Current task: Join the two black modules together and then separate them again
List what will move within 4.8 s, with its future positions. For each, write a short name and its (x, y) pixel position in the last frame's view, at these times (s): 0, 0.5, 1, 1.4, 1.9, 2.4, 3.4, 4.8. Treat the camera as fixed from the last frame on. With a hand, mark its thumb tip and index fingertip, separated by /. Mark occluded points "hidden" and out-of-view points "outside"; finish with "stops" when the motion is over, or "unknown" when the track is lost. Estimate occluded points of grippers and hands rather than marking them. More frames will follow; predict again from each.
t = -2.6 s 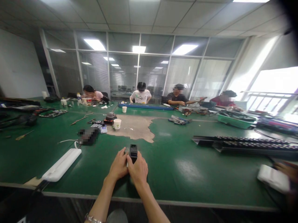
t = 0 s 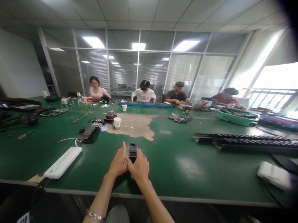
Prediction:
black plastic module housing: (133, 152) (143, 146) (149, 154) (148, 155) (137, 148) (133, 149) (139, 146) (137, 148)
left hand: (127, 160)/(124, 143) (134, 166)/(129, 147) (136, 164)/(130, 151) (136, 164)/(130, 149) (134, 165)/(127, 146) (131, 161)/(123, 143) (133, 167)/(130, 152) (132, 165)/(131, 155)
right hand: (130, 159)/(138, 151) (141, 151)/(144, 144) (147, 159)/(151, 154) (146, 161)/(153, 153) (134, 151)/(138, 149) (130, 153)/(136, 151) (137, 153)/(141, 145) (135, 151)/(137, 148)

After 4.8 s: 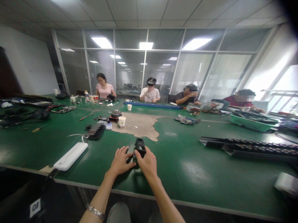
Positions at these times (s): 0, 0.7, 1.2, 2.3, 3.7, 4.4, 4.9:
black plastic module housing: (140, 147) (137, 152) (142, 146) (153, 156) (137, 153) (144, 144) (152, 154)
left hand: (135, 164)/(135, 154) (130, 163)/(131, 147) (136, 164)/(133, 151) (137, 164)/(135, 153) (130, 164)/(132, 149) (137, 165)/(134, 150) (137, 166)/(135, 152)
right hand: (138, 150)/(140, 147) (134, 159)/(142, 151) (142, 151)/(144, 145) (151, 161)/(156, 154) (134, 159)/(142, 151) (144, 152)/(148, 145) (151, 158)/(155, 153)

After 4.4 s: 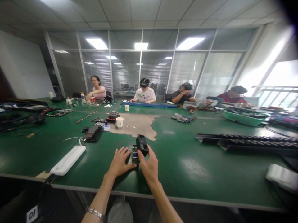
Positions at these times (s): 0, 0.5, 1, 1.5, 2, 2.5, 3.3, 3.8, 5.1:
black plastic module housing: (142, 144) (151, 153) (150, 154) (138, 147) (135, 151) (135, 153) (151, 152) (151, 155) (135, 151)
left hand: (136, 166)/(132, 151) (136, 166)/(134, 152) (136, 166)/(133, 152) (135, 166)/(133, 152) (133, 165)/(131, 150) (129, 164)/(130, 148) (136, 166)/(130, 149) (136, 164)/(133, 151) (132, 165)/(130, 148)
right hand: (142, 152)/(146, 145) (149, 158)/(153, 153) (147, 159)/(153, 153) (137, 149)/(140, 146) (133, 155)/(137, 150) (133, 160)/(139, 151) (150, 156)/(154, 150) (148, 161)/(156, 152) (133, 156)/(138, 154)

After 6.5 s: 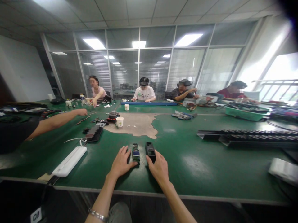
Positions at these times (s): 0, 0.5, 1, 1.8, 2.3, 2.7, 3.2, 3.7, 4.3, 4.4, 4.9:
black plastic module housing: (150, 152) (149, 152) (137, 147) (135, 151) (139, 144) (151, 152) (150, 153) (147, 146) (136, 148) (134, 149) (134, 152)
right hand: (149, 156)/(154, 150) (148, 156)/(153, 150) (136, 151)/(140, 146) (133, 158)/(143, 148) (138, 149)/(141, 143) (149, 156)/(153, 150) (147, 159)/(157, 150) (145, 152)/(148, 146) (133, 151)/(137, 150) (133, 153)/(137, 151) (132, 157)/(137, 152)

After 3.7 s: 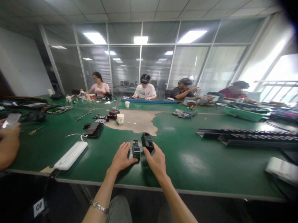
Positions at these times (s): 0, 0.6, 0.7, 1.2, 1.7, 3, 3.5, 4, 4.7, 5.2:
black plastic module housing: (148, 142) (136, 144) (135, 146) (135, 148) (147, 142) (144, 143) (135, 144) (136, 148) (145, 140) (148, 149)
left hand: (137, 160)/(132, 144) (136, 161)/(129, 141) (135, 160)/(129, 140) (131, 158)/(129, 140) (136, 160)/(132, 145) (136, 160)/(131, 144) (135, 159)/(128, 141) (130, 157)/(129, 141) (136, 159)/(131, 145) (136, 158)/(132, 147)
right hand: (146, 148)/(149, 143) (134, 147)/(138, 146) (134, 149)/(137, 147) (133, 153)/(138, 148) (144, 146)/(148, 140) (143, 149)/(146, 143) (133, 147)/(138, 145) (133, 155)/(141, 148) (143, 146)/(147, 139) (147, 153)/(150, 148)

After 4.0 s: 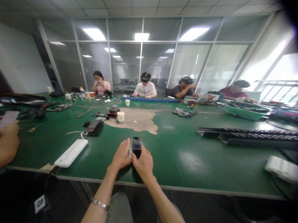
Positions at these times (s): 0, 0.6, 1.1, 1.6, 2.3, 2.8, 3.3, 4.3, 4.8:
black plastic module housing: (136, 146) (147, 138) (149, 147) (148, 147) (137, 141) (136, 146) (136, 146) (149, 147) (149, 147)
left hand: (130, 155)/(130, 139) (137, 157)/(132, 143) (137, 156)/(132, 145) (137, 157)/(132, 143) (136, 158)/(129, 139) (131, 156)/(129, 138) (132, 156)/(129, 139) (137, 157)/(135, 146) (137, 157)/(134, 146)
right hand: (134, 153)/(142, 145) (145, 144)/(148, 137) (147, 151)/(150, 146) (147, 152)/(152, 146) (135, 145)/(139, 142) (133, 152)/(141, 144) (135, 151)/(138, 145) (147, 153)/(153, 145) (148, 152)/(152, 146)

